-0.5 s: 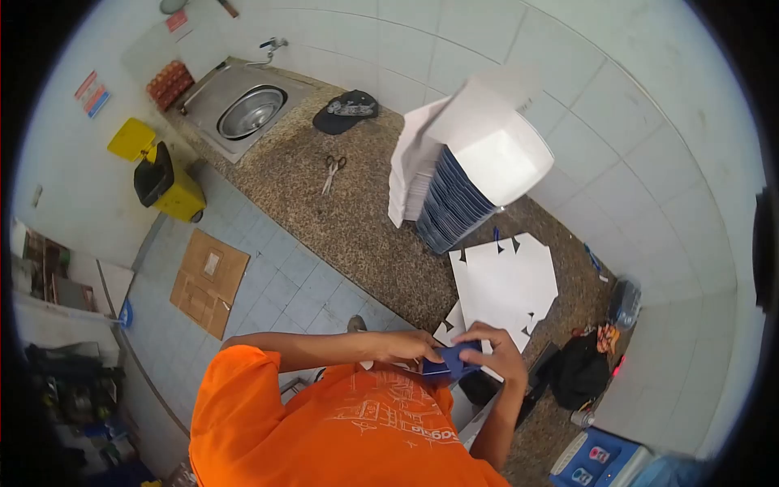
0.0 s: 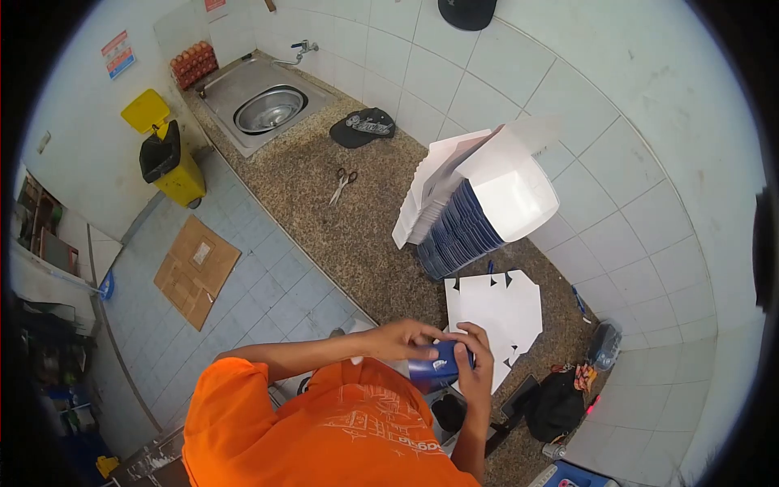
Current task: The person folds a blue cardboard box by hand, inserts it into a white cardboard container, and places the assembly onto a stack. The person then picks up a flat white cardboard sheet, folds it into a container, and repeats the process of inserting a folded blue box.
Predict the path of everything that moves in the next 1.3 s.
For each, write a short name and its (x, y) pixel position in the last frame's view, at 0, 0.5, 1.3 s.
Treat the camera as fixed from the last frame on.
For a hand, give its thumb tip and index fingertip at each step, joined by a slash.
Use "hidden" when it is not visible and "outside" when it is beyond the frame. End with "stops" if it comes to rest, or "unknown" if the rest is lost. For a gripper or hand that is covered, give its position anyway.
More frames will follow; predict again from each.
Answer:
blue and white cardboard box: (439, 364) (493, 322) (509, 406)
left hand: (439, 351)/(444, 352) (497, 337)/(497, 335) (524, 340)/(539, 317)
right hand: (456, 344)/(452, 338) (482, 360)/(498, 350) (551, 393)/(558, 391)

